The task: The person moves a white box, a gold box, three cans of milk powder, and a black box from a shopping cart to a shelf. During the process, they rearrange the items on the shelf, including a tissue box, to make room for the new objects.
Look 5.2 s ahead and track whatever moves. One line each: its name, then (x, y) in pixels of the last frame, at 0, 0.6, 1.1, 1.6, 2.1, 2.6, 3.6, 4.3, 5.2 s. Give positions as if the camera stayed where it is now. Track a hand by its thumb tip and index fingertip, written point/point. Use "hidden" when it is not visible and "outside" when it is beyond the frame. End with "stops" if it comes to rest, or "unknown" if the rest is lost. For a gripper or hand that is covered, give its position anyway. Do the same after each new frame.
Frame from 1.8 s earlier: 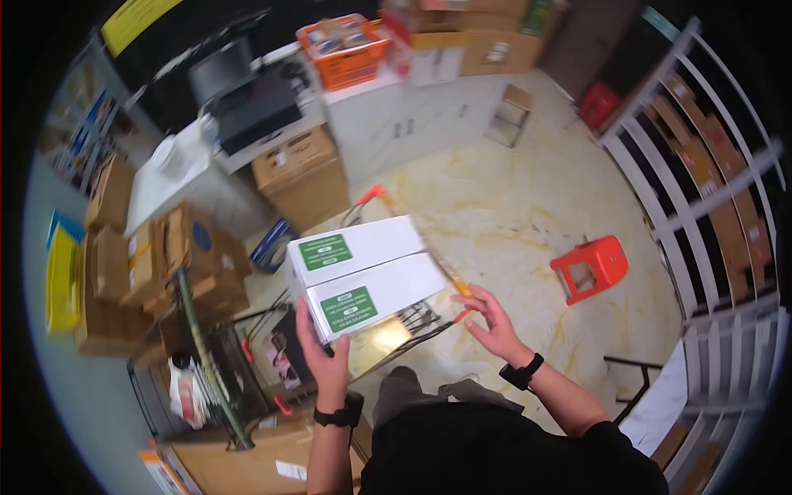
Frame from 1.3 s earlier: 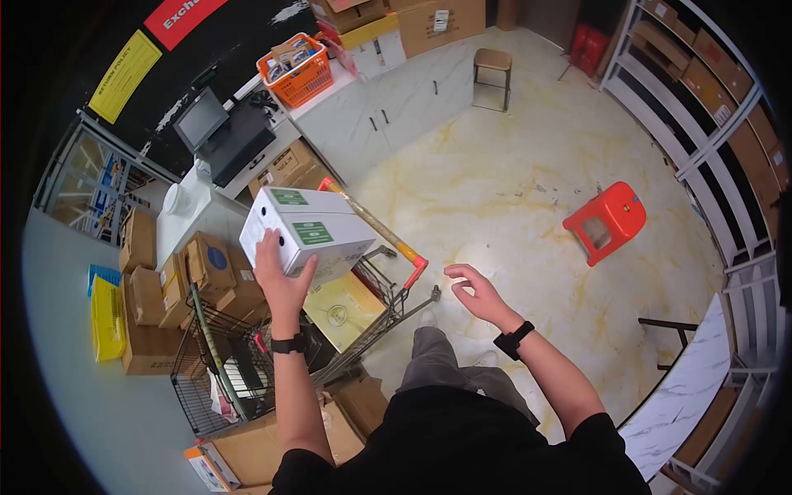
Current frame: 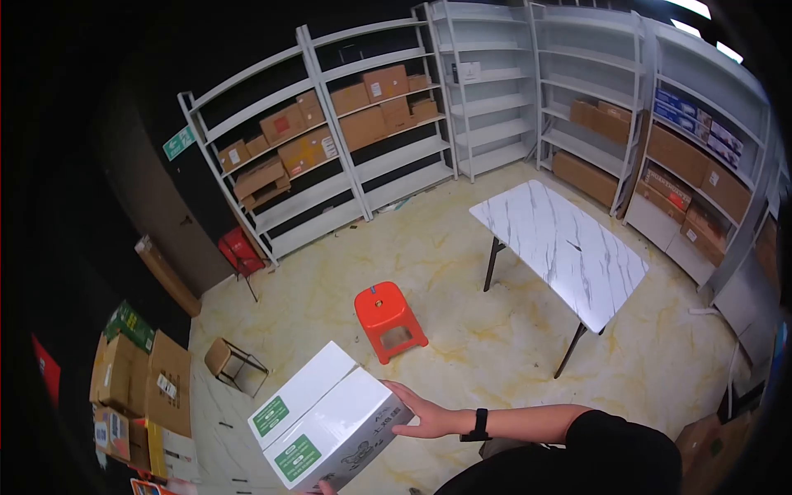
white egg carton box with green labels: (329, 421) (468, 251) (393, 201) (394, 171) (403, 135) (432, 123) (503, 98) (503, 71) (514, 70)
left hand: (321, 477)/(300, 473) (437, 290)/(414, 278) (374, 229)/(359, 228) (378, 188)/(366, 187) (392, 139)/(381, 138) (417, 126)/(411, 122) (489, 96)/(486, 91) (495, 70)/(492, 65) (511, 69)/(507, 64)
right hand: (395, 432)/(382, 386) (512, 273)/(526, 242) (425, 201)/(429, 182) (418, 170)/(423, 160) (421, 141)/(427, 134) (443, 122)/(450, 119) (511, 98)/(517, 96) (513, 72)/(516, 69) (516, 71)/(521, 69)

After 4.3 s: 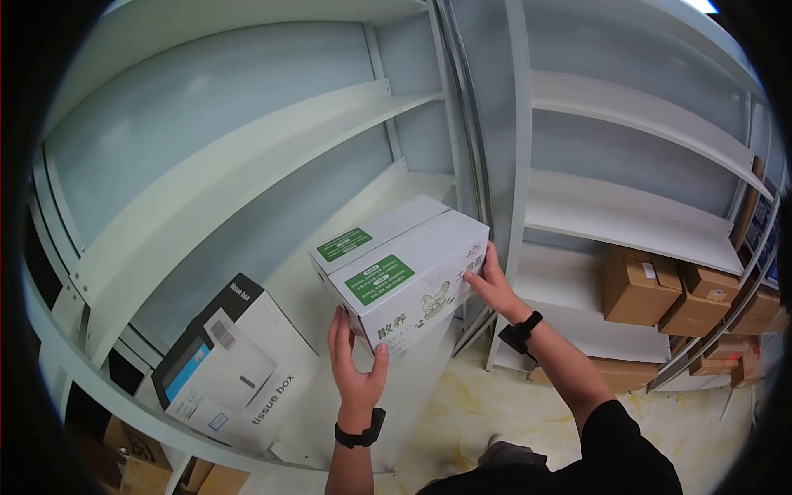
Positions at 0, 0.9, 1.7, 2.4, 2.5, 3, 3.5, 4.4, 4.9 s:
white egg carton box with green labels: (403, 272) (403, 188) (404, 181) (419, 172) stops
black and white tissue box: (235, 368) (235, 368) (235, 368) (235, 368) (235, 368) (222, 385) (284, 300) (362, 224) (362, 227)
left hand: (381, 345)/(347, 312) (405, 200)/(383, 180) (414, 190)/(390, 171) (286, 385)/(278, 381) (260, 412)/(243, 415) (229, 416)/(203, 437) (294, 348)/(266, 348) (384, 269)/(358, 252) (406, 353)/(402, 350)
right hand: (465, 275)/(472, 240) (420, 195)/(432, 180) (421, 187)/(433, 178) (404, 259)/(394, 255) (377, 275)/(364, 270) (280, 358)/(257, 304) (341, 254)/(338, 235) (417, 212)/(427, 190) (441, 269)/(445, 250)

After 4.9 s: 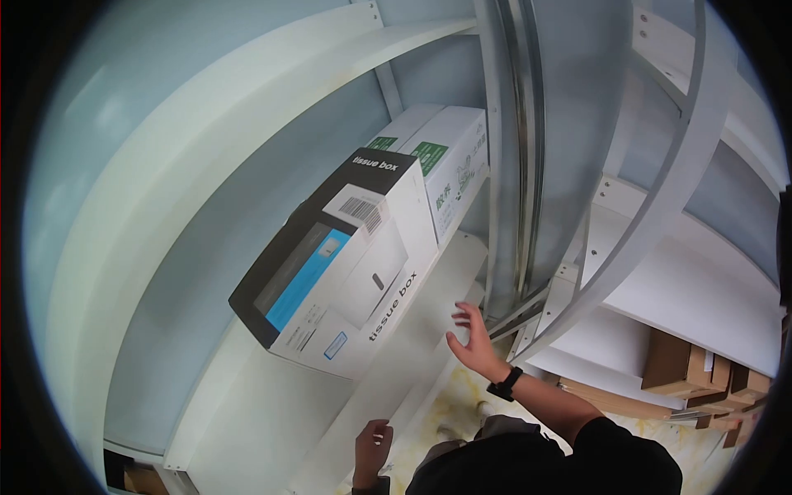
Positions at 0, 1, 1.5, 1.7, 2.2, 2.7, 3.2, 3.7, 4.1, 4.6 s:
left hand: (390, 431)/(387, 425) outside outside outside outside unknown
right hand: (449, 335)/(460, 306) (450, 461)/(454, 459) outside outside outside unknown

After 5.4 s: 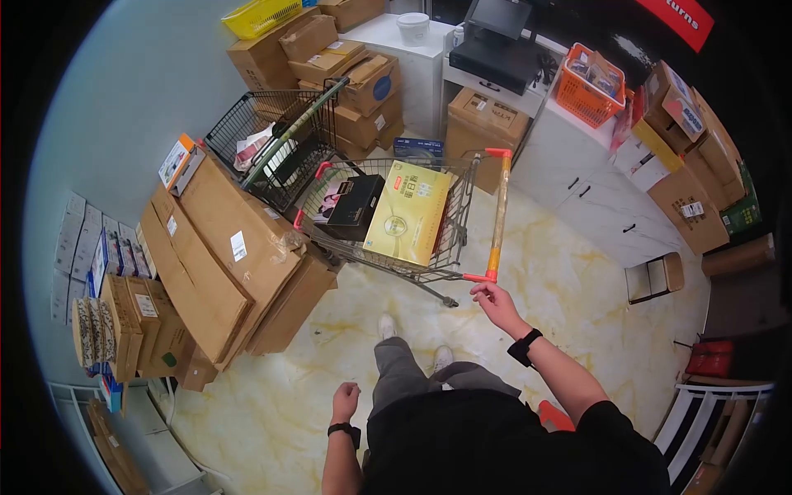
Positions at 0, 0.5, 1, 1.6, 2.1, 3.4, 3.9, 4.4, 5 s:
gold protein powder box: (407, 213) (407, 213) (410, 214) (406, 187) (449, 182) outside outside outside hidden
left hand: (356, 388)/(355, 386) (366, 230)/(363, 230) (378, 239)/(382, 238) (362, 216)/(365, 214) (356, 156)/(375, 158) outside outside outside unknown
right hand: (475, 296)/(472, 291) (428, 199)/(430, 189) (431, 174)/(439, 170) (438, 143)/(448, 139) (505, 222)/(524, 217) outside outside outside outside

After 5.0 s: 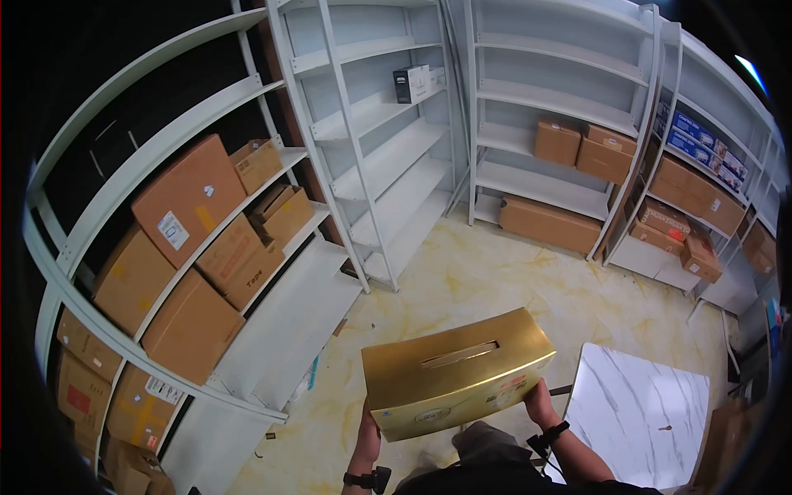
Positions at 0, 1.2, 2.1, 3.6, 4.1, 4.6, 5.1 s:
gold protein powder box: (457, 375) (430, 126) (358, 111) stops
black and white tissue box: (412, 84) (412, 84) (412, 84) (412, 84) (412, 84) (423, 87) (422, 132)
left hand: (367, 411)/(377, 394) (403, 133)/(390, 128) (361, 121)/(354, 122) (396, 130)/(393, 130) (418, 93)/(410, 87) (430, 96)/(415, 88) (427, 141)/(411, 140)
right hand: (535, 376)/(520, 370) (474, 125)/(465, 126) (389, 102)/(385, 100) (404, 102)/(400, 97) (435, 77)/(435, 71) (444, 84)/(443, 78) (445, 131)/(441, 125)

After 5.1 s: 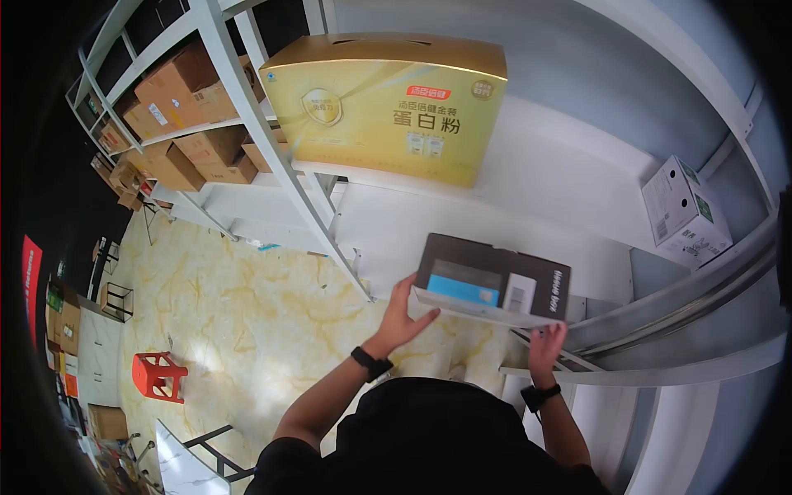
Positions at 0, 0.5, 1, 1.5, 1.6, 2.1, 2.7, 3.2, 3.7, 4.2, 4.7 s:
white egg carton box with green labels: (684, 213) (684, 213) (684, 213) (684, 213) (684, 213) (684, 213) (684, 213) (691, 218) (669, 203) (646, 185) (640, 238)
black and white tissue box: (493, 283) (405, 226) (386, 215) (375, 213) (375, 214) (382, 216) stops
left hand: (434, 311)/(415, 274) (353, 210)/(351, 216) (347, 202)/(353, 192) (339, 202)/(342, 189) (340, 202)/(343, 190) (352, 213)/(348, 190) (578, 296)/(594, 276) (704, 237)/(714, 211) (659, 191)/(667, 174) (605, 214)/(620, 192) (589, 253)/(591, 210)
right hand: (535, 333)/(552, 318) (443, 263)/(462, 236) (422, 248)/(445, 219) (413, 247)/(431, 216) (415, 247)/(433, 216) (423, 250)/(435, 221) (630, 293)/(644, 277) (663, 259)/(682, 250) (686, 258)/(707, 270) (681, 268)/(698, 269) (681, 327)/(684, 303)

